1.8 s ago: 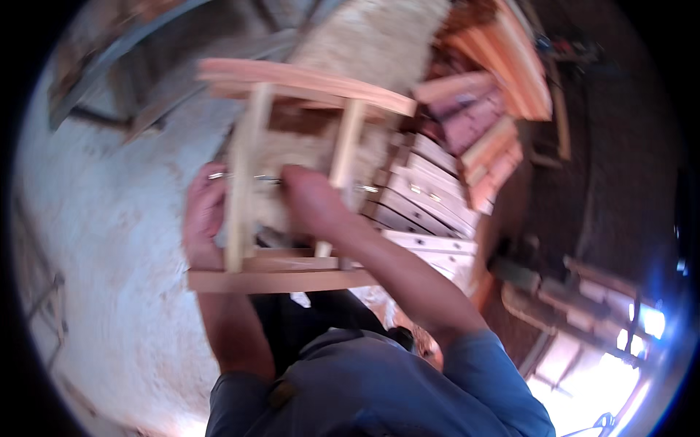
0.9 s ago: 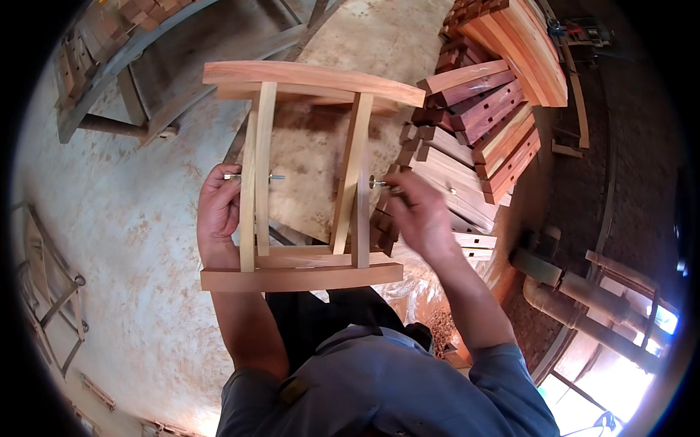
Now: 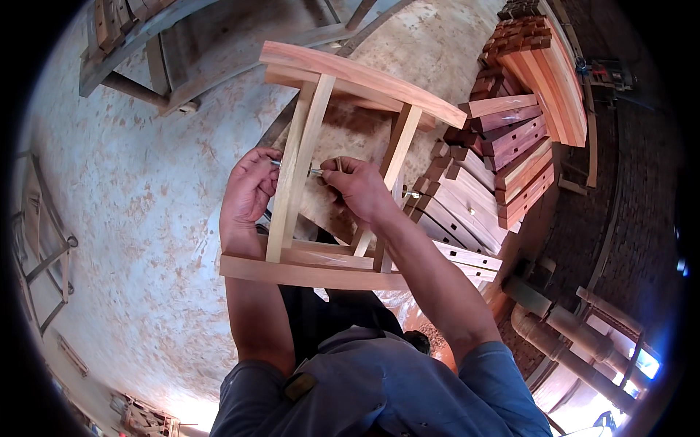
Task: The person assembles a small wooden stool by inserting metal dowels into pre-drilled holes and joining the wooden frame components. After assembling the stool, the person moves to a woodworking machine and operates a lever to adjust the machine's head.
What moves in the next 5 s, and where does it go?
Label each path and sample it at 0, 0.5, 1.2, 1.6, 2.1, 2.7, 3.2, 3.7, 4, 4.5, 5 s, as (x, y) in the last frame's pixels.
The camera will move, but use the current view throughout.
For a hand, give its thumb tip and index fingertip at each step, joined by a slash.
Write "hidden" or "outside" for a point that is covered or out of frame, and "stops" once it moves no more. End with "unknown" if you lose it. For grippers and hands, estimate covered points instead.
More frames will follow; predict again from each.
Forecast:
right hand: (323, 173)/(322, 176) (335, 180)/(334, 171) (339, 183)/(340, 177) (338, 183)/(341, 175) (337, 184)/(338, 178) (335, 181)/(337, 175) (330, 182)/(334, 176) stops

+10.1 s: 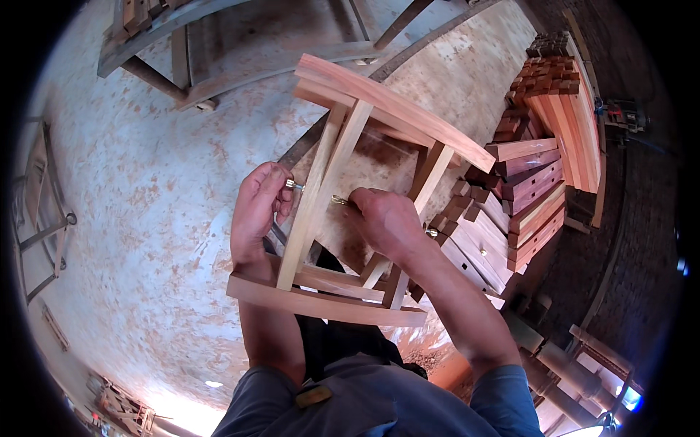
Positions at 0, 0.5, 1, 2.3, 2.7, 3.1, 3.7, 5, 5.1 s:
steel bolt with brass cap: (293, 185) (296, 185) (299, 187) (294, 184) (293, 184) (292, 184) (285, 184) (281, 182) (274, 183)
left hand: (286, 174)/(290, 179) (286, 176)/(294, 177) (294, 183)/(297, 185) (293, 183)/(296, 186) (292, 184)/(296, 184) (291, 185)/(295, 183) (271, 175)/(278, 168) (196, 152)/(212, 137) (178, 152)/(196, 136)
right hand: (350, 212)/(362, 210) (351, 212)/(361, 210) (350, 211)/(360, 208) (348, 214)/(356, 208) (348, 212)/(355, 205) (347, 212)/(354, 207) (432, 235)/(428, 233) (373, 235)/(363, 234) (371, 235)/(359, 233)

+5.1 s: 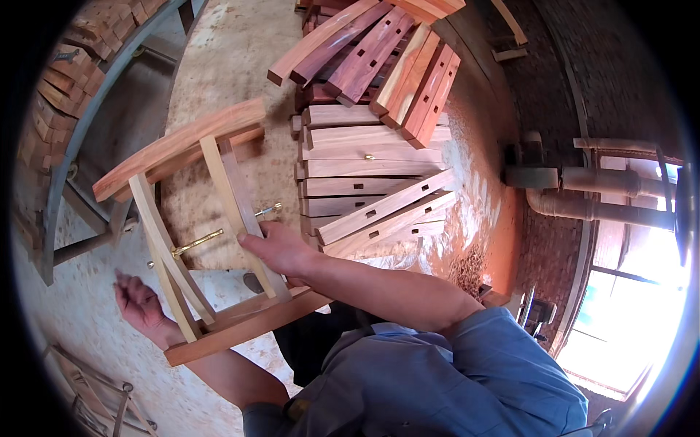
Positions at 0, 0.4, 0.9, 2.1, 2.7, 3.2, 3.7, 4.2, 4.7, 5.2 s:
long brass spindle: (198, 241) (196, 244) (205, 236) (200, 227) stops
steel bolt with brass cap: (151, 263) (151, 268) (163, 264) hidden hidden hidden hidden hidden (156, 247) (156, 247)
small brass nut: (369, 157) (369, 157) (369, 157) (367, 161) hidden hidden (471, 180) (425, 184) (362, 190) (360, 192)
bunch of pale mortised wooden slats: (375, 213) (375, 213) (375, 213) (375, 213) (392, 204) (393, 206) (410, 204) (400, 219) (386, 221) (373, 228)
left hand: (113, 287)/(114, 267) (153, 286)/(157, 279) (195, 274)/(191, 273) (220, 252)/(207, 234) (305, 208)/(289, 194) (308, 216)/(291, 201) (353, 207)/(340, 191) (355, 209)/(343, 202) (350, 201)/(345, 196) (348, 195)/(344, 190)
right hand: (242, 237)/(248, 236) (239, 236)/(244, 237) (250, 227)/(250, 228) (371, 170)/(370, 159) (461, 186)/(454, 188) (446, 186)/(437, 188) (465, 181)/(461, 180) (359, 196)/(363, 196) (365, 194)/(367, 191) (361, 194)/(350, 183)

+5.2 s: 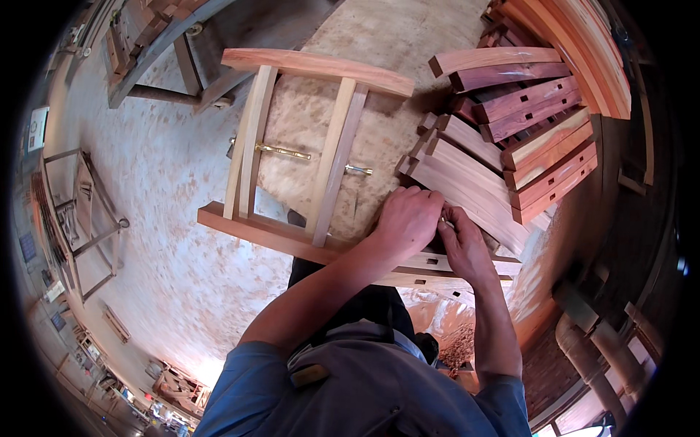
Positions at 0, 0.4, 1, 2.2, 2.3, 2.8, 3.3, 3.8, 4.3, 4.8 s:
small brass nut: (444, 221) hidden hidden (370, 229) (366, 229) (335, 177) (327, 160) (322, 153) hidden hidden
round brass washer: hidden hidden hidden hidden hidden (309, 192) (306, 181) (308, 175) (316, 170) (319, 167)
bunch of pale mortised wooden slats: (435, 264) (431, 266) (437, 266) (385, 256) stops
left hand: (432, 215)/(431, 208) (437, 217)/(438, 206) (449, 219)/(446, 211) (368, 237)/(372, 233) (364, 235)/(368, 233) (300, 192)/(306, 191) (299, 181)/(304, 178) (302, 179)/(306, 173) (311, 174)/(312, 170) (313, 172)/(316, 169)
right hand: (443, 223)/(441, 205) (447, 225)/(446, 208) (458, 228)/(456, 216) (379, 258)/(378, 243) (373, 258)/(373, 245) (338, 184)/(342, 175) (328, 168)/(332, 159) (325, 160)/(328, 151) (323, 153)/(318, 144) (322, 155)/(318, 150)

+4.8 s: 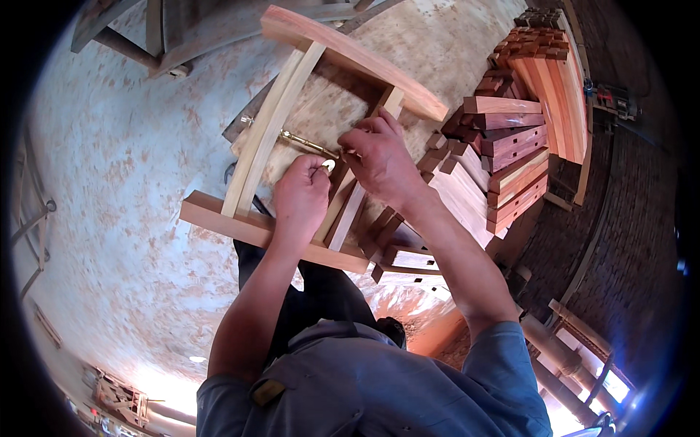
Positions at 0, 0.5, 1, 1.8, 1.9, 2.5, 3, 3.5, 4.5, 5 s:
small brass nut: hidden hidden hidden (375, 143) (376, 140) (355, 151) (338, 159) (336, 158) hidden hidden
left hand: (322, 170)/(322, 167) (321, 168)/(322, 162) (334, 165)/(334, 162) (335, 174)/(340, 162) (339, 178)/(341, 163) (343, 193)/(348, 168) (328, 162)/(332, 160) (325, 151)/(330, 152) (337, 154)/(339, 152) (342, 159)/(336, 147)
right hand: (348, 156)/(346, 150) (354, 156)/(347, 147) (371, 142)/(365, 130) (381, 150)/(377, 139) (379, 147)/(375, 138) (345, 156)/(345, 152) (352, 161)/(344, 159) (349, 160)/(348, 161) (348, 152)/(345, 149) (352, 155)/(347, 149)

